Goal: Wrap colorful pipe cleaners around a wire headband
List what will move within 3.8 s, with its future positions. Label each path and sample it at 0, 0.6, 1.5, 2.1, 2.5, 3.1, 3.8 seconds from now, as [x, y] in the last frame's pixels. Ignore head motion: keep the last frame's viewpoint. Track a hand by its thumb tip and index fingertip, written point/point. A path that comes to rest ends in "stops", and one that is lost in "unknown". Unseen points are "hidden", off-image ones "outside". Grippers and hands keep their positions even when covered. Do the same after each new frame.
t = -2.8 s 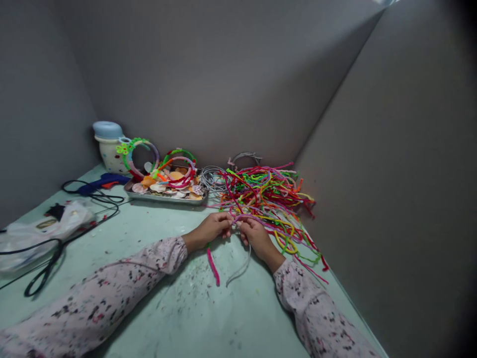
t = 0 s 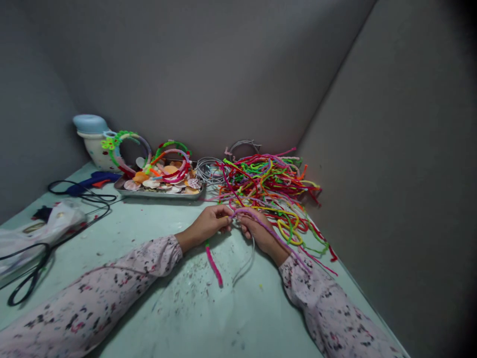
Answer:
purple pipe cleaner: [270, 230] [268, 244] [263, 250] [268, 253] stops
left hand: [234, 220]/[235, 218] [233, 221]/[236, 219] [235, 221]/[236, 219] [237, 217]/[234, 223] [239, 218]/[232, 229] stops

